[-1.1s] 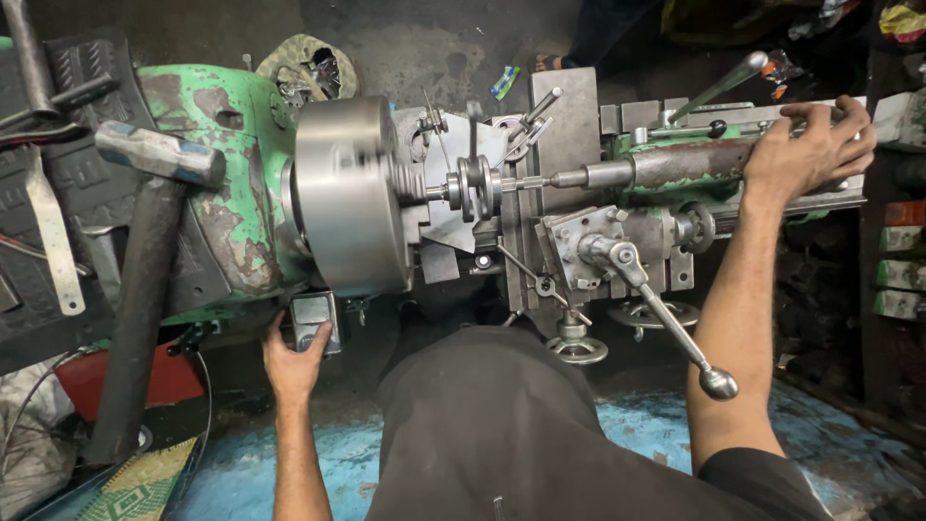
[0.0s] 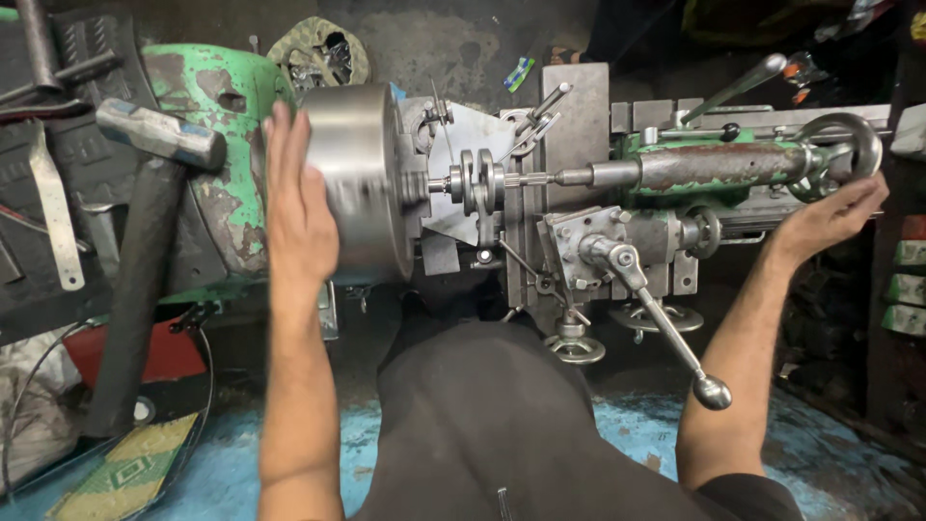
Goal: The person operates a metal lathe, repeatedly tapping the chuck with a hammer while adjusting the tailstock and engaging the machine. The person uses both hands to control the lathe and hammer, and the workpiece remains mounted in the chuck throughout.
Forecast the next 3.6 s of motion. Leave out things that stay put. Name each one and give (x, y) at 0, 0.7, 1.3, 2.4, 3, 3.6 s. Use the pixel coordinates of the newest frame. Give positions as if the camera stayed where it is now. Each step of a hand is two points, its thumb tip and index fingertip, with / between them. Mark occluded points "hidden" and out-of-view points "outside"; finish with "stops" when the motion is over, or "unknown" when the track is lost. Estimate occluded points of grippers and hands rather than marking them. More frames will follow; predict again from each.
left hand: (307, 170)/(301, 120) (309, 100)/(326, 82) (307, 223)/(296, 191) (315, 208)/(289, 206) (353, 289)/(329, 282) (308, 135)/(302, 107)
right hand: (882, 172)/(875, 155) (840, 141)/(870, 118) (739, 140)/(730, 129) (747, 141)/(731, 133) stops

